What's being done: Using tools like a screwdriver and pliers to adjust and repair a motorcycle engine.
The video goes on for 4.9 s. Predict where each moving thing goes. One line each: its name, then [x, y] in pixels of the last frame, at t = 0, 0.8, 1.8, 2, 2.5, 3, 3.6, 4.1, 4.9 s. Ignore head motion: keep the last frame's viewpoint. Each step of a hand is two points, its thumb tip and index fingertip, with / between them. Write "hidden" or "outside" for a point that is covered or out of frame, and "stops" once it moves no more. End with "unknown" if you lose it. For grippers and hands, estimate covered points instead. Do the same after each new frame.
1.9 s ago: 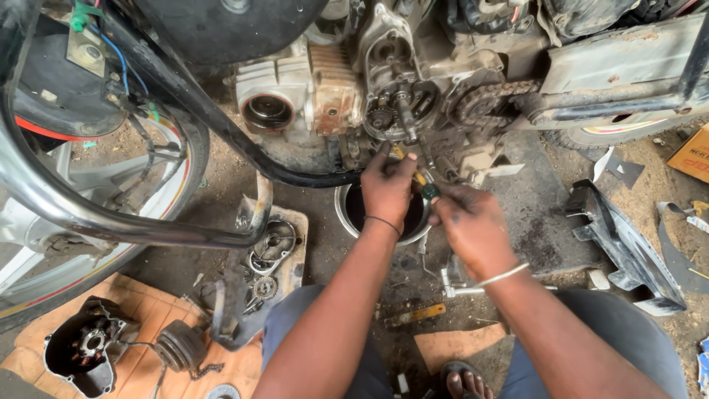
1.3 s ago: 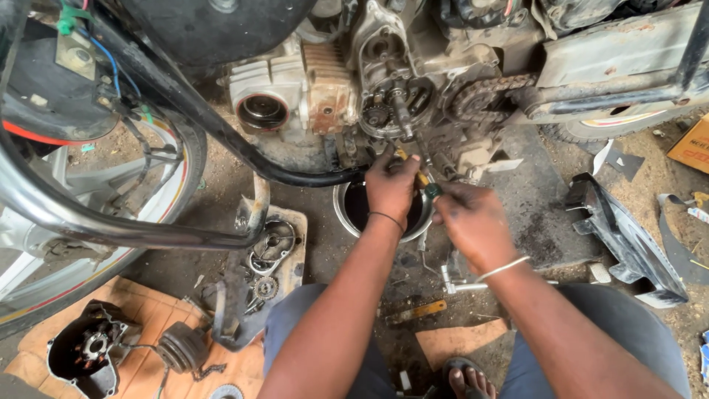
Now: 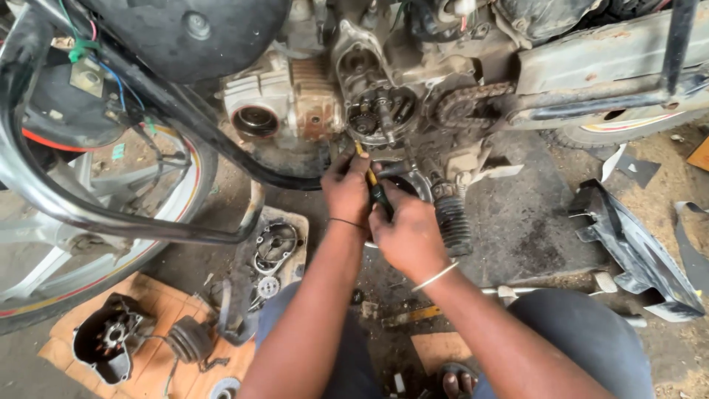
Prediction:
screwdriver with green handle and yellow shaft: [372, 180] [375, 184] [387, 186] [384, 184] [388, 185] [383, 183] [376, 186] [367, 184] [377, 195]
left hand: [362, 155]/[365, 158] [369, 159]/[369, 151] [385, 163]/[386, 154] [382, 165]/[379, 156] [386, 163]/[385, 161] [378, 161]/[373, 150] [371, 160]/[368, 154] [360, 156]/[359, 151] [372, 174]/[369, 169]
right hand: [377, 211]/[381, 183] [381, 212]/[385, 194] [390, 209]/[393, 195] [386, 204]/[388, 195] [391, 205]/[384, 207] [385, 204]/[377, 203] [382, 204]/[373, 210] [370, 206]/[359, 206] [381, 223]/[381, 207]

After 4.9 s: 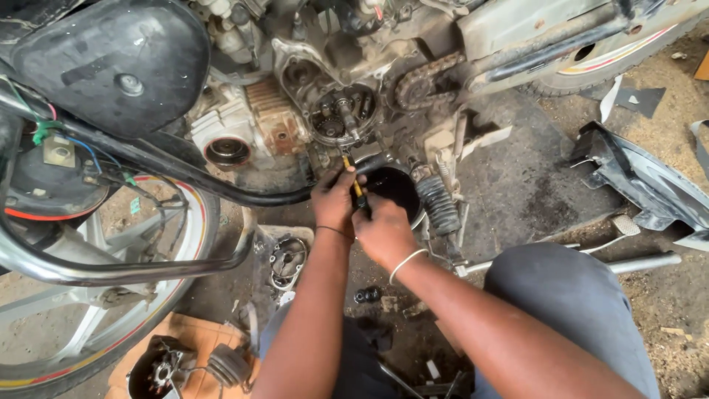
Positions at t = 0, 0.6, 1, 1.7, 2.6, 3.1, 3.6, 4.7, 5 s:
screwdriver with green handle and yellow shaft: [358, 190] [350, 184] [362, 186] [357, 188] [345, 179] [330, 175] [315, 183] [301, 185] [299, 182]
left hand: [352, 170]/[351, 166] [342, 159]/[337, 151] [354, 163]/[353, 158] [349, 164]/[350, 161] [336, 152]/[330, 141] [321, 150]/[316, 139] [305, 162]/[303, 154] [296, 162]/[298, 158] [293, 158]/[293, 150]
right hand: [360, 216]/[361, 200] [358, 205]/[358, 190] [364, 202]/[367, 190] [359, 207]/[356, 207] [350, 205]/[350, 180] [329, 200]/[339, 169] [313, 207]/[320, 173] [299, 209]/[308, 176] [295, 209]/[303, 181]

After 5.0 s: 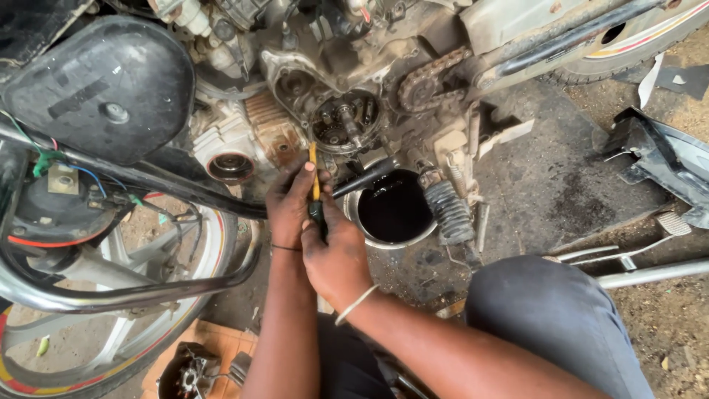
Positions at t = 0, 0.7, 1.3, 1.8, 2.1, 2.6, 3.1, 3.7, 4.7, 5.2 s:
screwdriver with green handle and yellow shaft: [316, 193] [321, 195] [323, 196] [327, 192] [331, 191] [339, 198] [332, 195] stops
left hand: [311, 167]/[312, 157] [315, 170]/[315, 162] [318, 171]/[315, 163] [322, 167]/[317, 156] [325, 166]/[319, 155] [335, 175]/[319, 161] [328, 175]/[331, 180] [328, 172]/[333, 174] [321, 163]/[327, 169] [322, 163]/[326, 173]
right hand: [309, 224]/[319, 193] [315, 222]/[324, 196] [319, 224]/[326, 197] [331, 214]/[321, 211] [339, 211]/[330, 211] [333, 202]/[338, 209] [334, 204]/[327, 220] [334, 199]/[327, 221] [330, 192]/[324, 221] [331, 188]/[325, 221]

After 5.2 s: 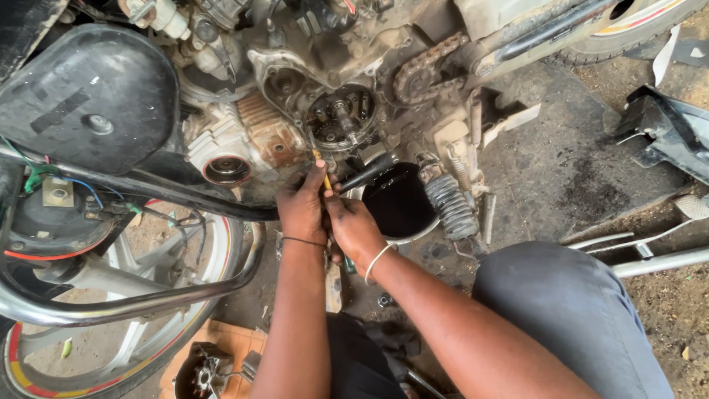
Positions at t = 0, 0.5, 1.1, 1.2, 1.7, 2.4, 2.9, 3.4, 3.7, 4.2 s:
screwdriver with green handle and yellow shaft: [329, 191] [327, 192] [329, 193] [329, 193] [331, 191] [345, 190] [359, 175] [377, 163] [365, 170] [366, 172]
left hand: [319, 162]/[323, 172] [318, 167]/[322, 177] [321, 167]/[324, 178] [321, 167]/[325, 178] [320, 167]/[325, 175] [324, 173]/[327, 168] [322, 146]/[319, 140] [308, 126]/[323, 126] [305, 125]/[322, 124] [303, 119]/[320, 120]
right hand: [328, 190]/[324, 224] [327, 193]/[323, 224] [329, 192]/[323, 221] [326, 191]/[320, 223] [327, 191]/[324, 227] [349, 200]/[360, 198] [352, 184]/[362, 201] [366, 179]/[373, 207] [355, 183]/[364, 209] [358, 185]/[369, 206]

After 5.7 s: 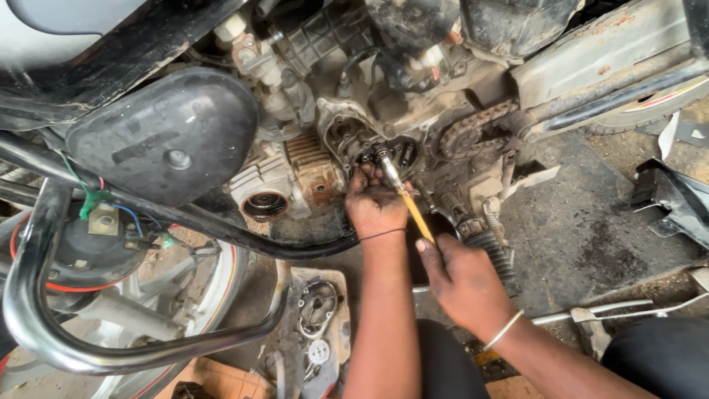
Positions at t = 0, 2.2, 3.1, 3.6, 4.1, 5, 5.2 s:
screwdriver with green handle and yellow shaft: [423, 228] [398, 243] [396, 221] [412, 230] [408, 214] [451, 248] [442, 253]
left hand: [356, 167]/[364, 171] outside outside outside unknown
right hand: [423, 245]/[437, 262] [401, 250]/[395, 259] [403, 235]/[397, 241] [415, 229]/[411, 235] [405, 221]/[410, 224] [427, 217]/[420, 233] [414, 214]/[411, 233]

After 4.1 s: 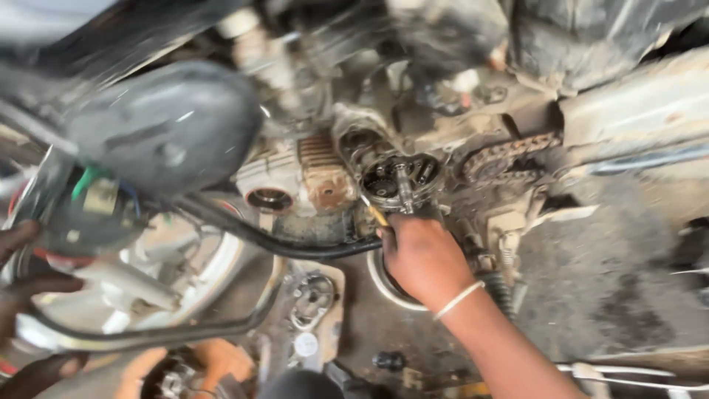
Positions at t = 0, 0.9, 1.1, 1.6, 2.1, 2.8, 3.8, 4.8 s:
screwdriver with green handle and yellow shaft: [387, 226] [418, 269] [408, 273] [402, 289] [505, 309] [610, 370] [433, 272] [442, 224]
right hand: [382, 233]/[389, 237] [399, 234]/[390, 248] [386, 229]/[382, 247] [398, 245]/[384, 258] [469, 269]/[477, 278] [558, 318]/[562, 312] [478, 323]/[457, 264] [447, 267]/[435, 236]

